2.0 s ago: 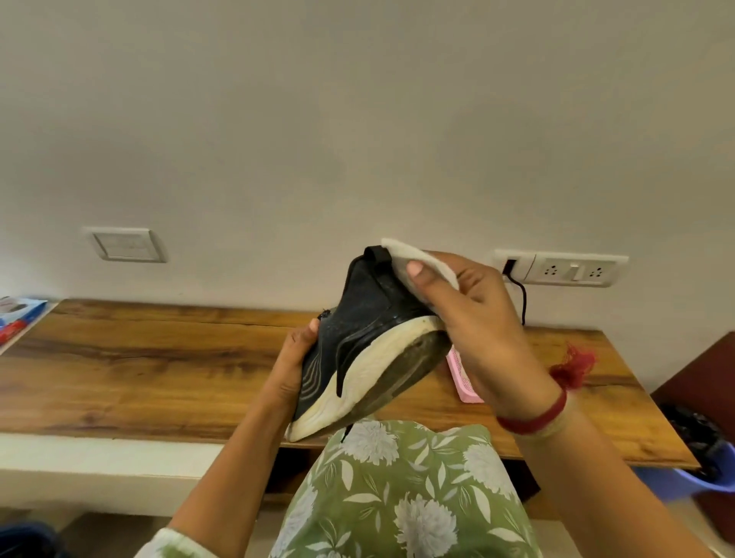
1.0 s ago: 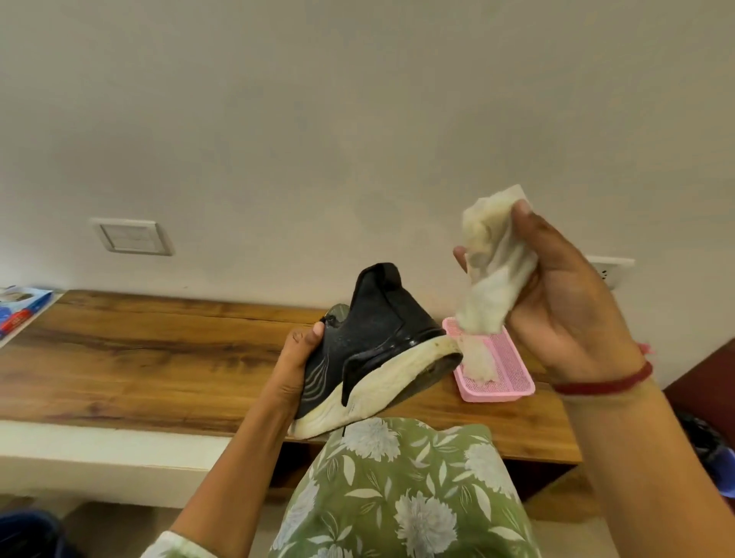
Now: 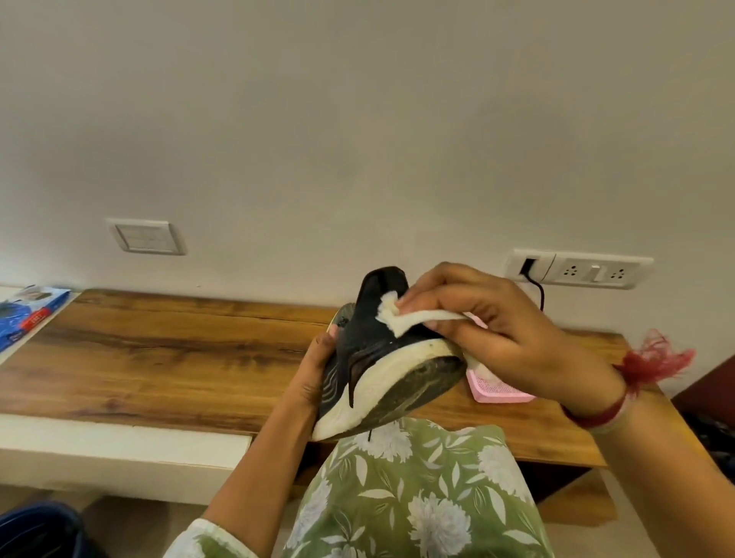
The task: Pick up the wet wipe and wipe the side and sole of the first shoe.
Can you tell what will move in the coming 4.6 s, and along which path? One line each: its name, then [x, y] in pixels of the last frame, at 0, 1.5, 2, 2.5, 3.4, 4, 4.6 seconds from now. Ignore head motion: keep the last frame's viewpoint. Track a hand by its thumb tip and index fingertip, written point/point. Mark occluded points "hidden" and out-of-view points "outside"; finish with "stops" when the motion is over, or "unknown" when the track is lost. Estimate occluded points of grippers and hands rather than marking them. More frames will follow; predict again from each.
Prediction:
black sneaker with white sole: [381, 354] [390, 372] [398, 364] [401, 347] [434, 343] [423, 363] [411, 357]
white wet wipe: [411, 315] [499, 317] [487, 315] [459, 367] [402, 346] [562, 343] [485, 287]
left hand: [345, 344]/[362, 342] [352, 341]/[334, 372] [359, 325]/[338, 363] [386, 304]/[363, 345] [380, 316]/[393, 338] [408, 335]/[391, 368] [408, 347]/[395, 359]
right hand: [428, 311]/[397, 310] [499, 299]/[472, 288] [493, 319]/[468, 299] [475, 367]/[452, 331] [408, 383]/[389, 347] [578, 309]/[542, 296] [511, 298]/[484, 275]

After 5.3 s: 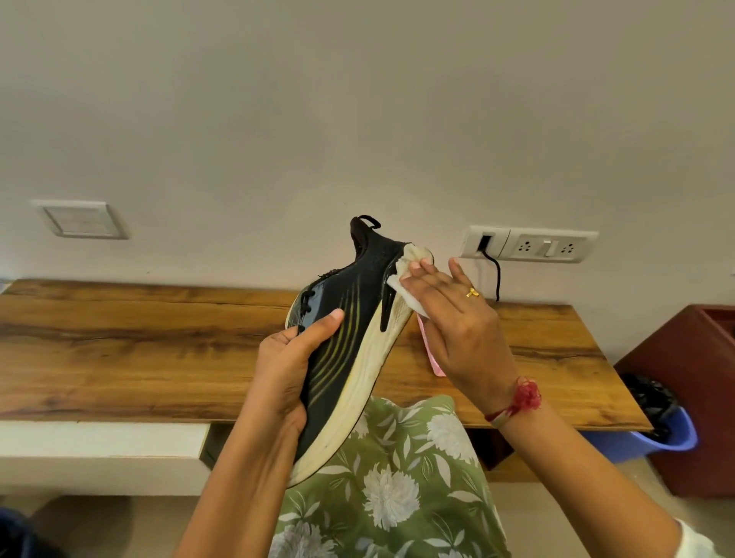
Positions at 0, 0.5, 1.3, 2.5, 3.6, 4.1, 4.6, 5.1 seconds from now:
black sneaker with white sole: [348, 339] [334, 332] [346, 334] [323, 325] [318, 336] [313, 329] [320, 338] [318, 337]
white wet wipe: [408, 280] [391, 382] [393, 253] [354, 378] [335, 359] [339, 347] [386, 354] [328, 415]
left hand: [345, 320]/[342, 333] [320, 310]/[322, 325] [338, 307]/[338, 320] [300, 298]/[315, 314] [309, 313]/[313, 317] [300, 298]/[307, 305] [306, 306]/[312, 312] [302, 308]/[307, 317]
right hand: [427, 297]/[410, 272] [370, 360]/[352, 350] [406, 285]/[393, 253] [344, 369]/[321, 374] [350, 374]/[329, 349] [356, 362]/[332, 336] [381, 323]/[360, 303] [347, 443]/[320, 420]

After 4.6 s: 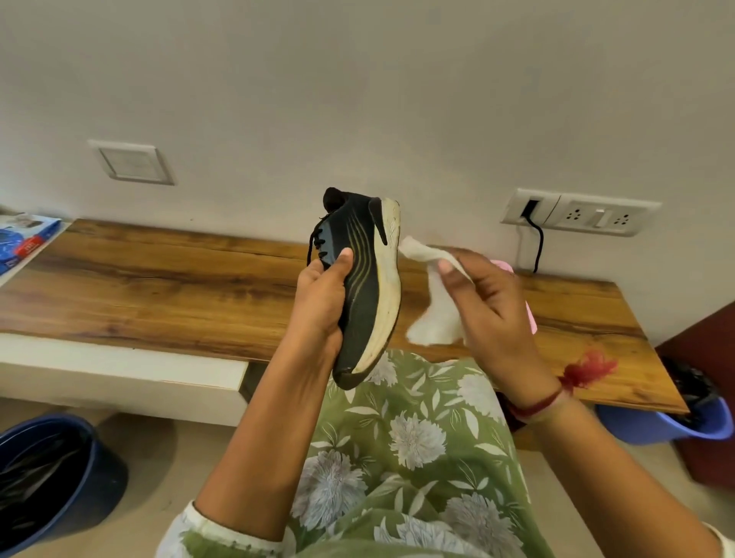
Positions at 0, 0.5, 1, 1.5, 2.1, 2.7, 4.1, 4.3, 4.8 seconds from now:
black sneaker with white sole: [363, 282] [361, 281] [344, 270] [343, 262] [372, 288] [368, 287] [375, 286] [373, 280] [377, 277]
white wet wipe: [436, 293] [371, 350] [349, 344] [353, 393] [423, 231] [410, 225] [420, 234] [401, 267] [395, 329]
left hand: [352, 248]/[355, 257] [348, 251]/[351, 262] [333, 245]/[337, 253] [329, 244]/[335, 252] [365, 253]/[371, 261] [363, 255]/[368, 261] [370, 261]/[375, 267] [366, 256]/[372, 262] [366, 257]/[369, 263]
right hand: [434, 262]/[414, 240] [389, 377]/[364, 354] [366, 381]/[338, 349] [357, 391]/[319, 374] [427, 246]/[414, 219] [412, 241]/[397, 220] [416, 258]/[410, 232] [403, 291]/[393, 262] [394, 393]/[382, 346]

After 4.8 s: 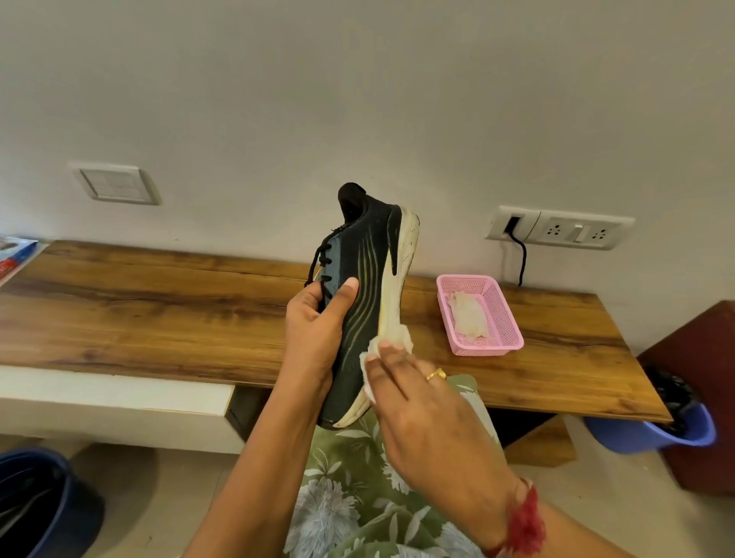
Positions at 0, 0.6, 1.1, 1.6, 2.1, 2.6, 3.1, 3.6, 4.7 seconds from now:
black sneaker with white sole: [365, 299] [382, 321] [396, 337] [462, 339] [520, 389] [390, 315] [385, 315] [383, 327] [380, 333]
white wet wipe: [385, 351] [439, 225] [395, 234] [468, 207] [421, 240] [531, 205] [449, 237] [432, 284] [421, 277]
left hand: [354, 280]/[357, 285] [379, 300]/[387, 303] [390, 293]/[410, 311] [425, 273]/[421, 243] [447, 345]/[442, 318] [375, 313]/[364, 306] [389, 333]/[374, 310] [379, 325]/[375, 310] [381, 319]/[377, 316]
right hand: [385, 416]/[371, 369] [444, 185]/[420, 186] [389, 229]/[396, 241] [463, 178]/[443, 202] [424, 210]/[407, 236] [541, 189]/[528, 184] [459, 241]/[439, 220] [440, 305]/[431, 271] [420, 298]/[417, 263]

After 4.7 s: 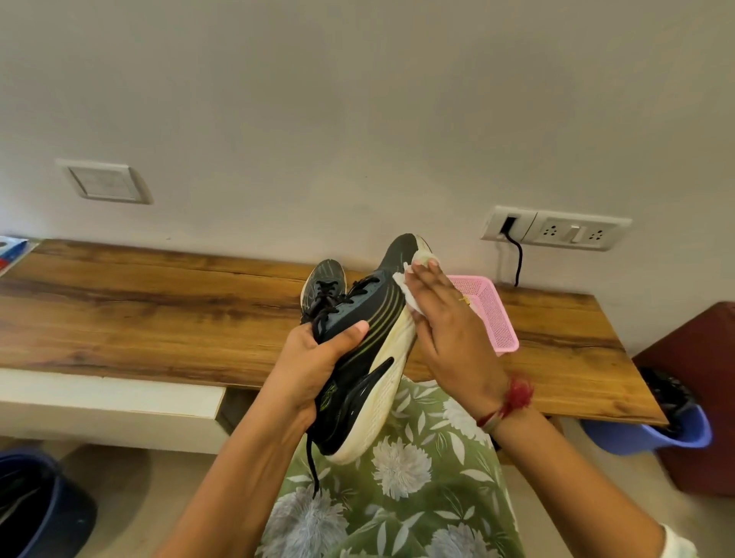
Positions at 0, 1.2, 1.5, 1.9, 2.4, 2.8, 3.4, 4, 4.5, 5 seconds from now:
black sneaker with white sole: [367, 339] [336, 321] [331, 320] [329, 319] [335, 333] [325, 327] [308, 320] [314, 329] [318, 326] [332, 329]
white wet wipe: [410, 282] [356, 345] [390, 345] [371, 355] [362, 274] [357, 344] [393, 333] [387, 363] [381, 359] [387, 363]
left hand: [368, 326]/[365, 321] [325, 300]/[332, 313] [318, 299]/[324, 310] [311, 302]/[322, 313] [326, 314]/[336, 316] [316, 309]/[337, 311] [293, 297]/[310, 297] [302, 313]/[320, 311] [304, 308]/[321, 304] [312, 308]/[333, 308]
right hand: [409, 303]/[407, 267] [367, 364]/[349, 336] [380, 333]/[360, 324] [384, 386]/[359, 350] [359, 279]/[344, 259] [369, 364]/[346, 342] [394, 329]/[376, 287] [402, 405]/[376, 372] [393, 393]/[382, 351] [393, 395]/[382, 354]

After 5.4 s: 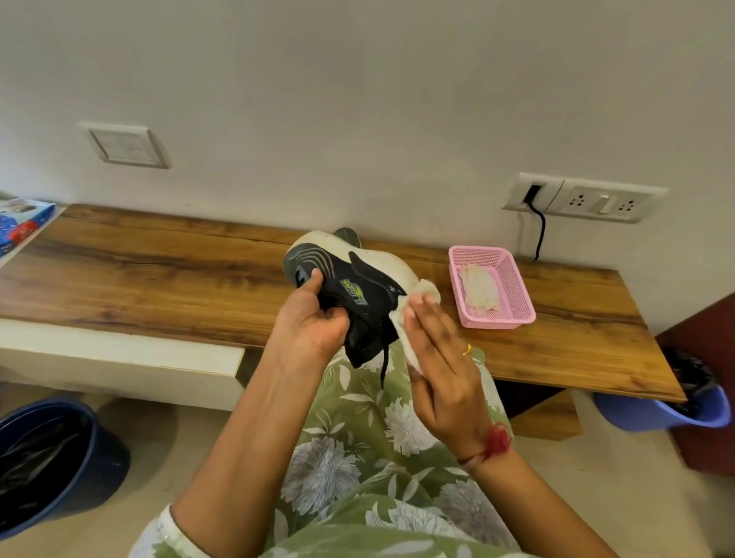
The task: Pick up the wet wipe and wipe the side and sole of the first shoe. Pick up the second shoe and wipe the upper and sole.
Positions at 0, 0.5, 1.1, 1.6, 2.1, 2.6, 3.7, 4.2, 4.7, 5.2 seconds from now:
black sneaker with white sole: [350, 285] [351, 288] [351, 284] [371, 253] [367, 254] [378, 242] [369, 267] [369, 269] [387, 254] [396, 257]
white wet wipe: [410, 315] [412, 311] [492, 305] [447, 210] [400, 260] [409, 246] [445, 309] [484, 353] [464, 394] [462, 394]
left hand: [329, 267]/[348, 268] [330, 271]/[346, 273] [361, 290]/[357, 287] [385, 291]/[376, 276] [396, 285]/[379, 286] [392, 292]/[373, 307] [373, 282]/[365, 272] [369, 264]/[373, 257] [396, 292]/[389, 277] [402, 293]/[393, 279]
right hand: [414, 349]/[410, 305] [415, 345]/[413, 298] [519, 288]/[503, 279] [451, 202]/[438, 185] [404, 281]/[388, 253] [414, 261]/[401, 232] [464, 277]/[434, 265] [509, 332]/[478, 312] [480, 377]/[446, 367] [480, 379]/[440, 365]

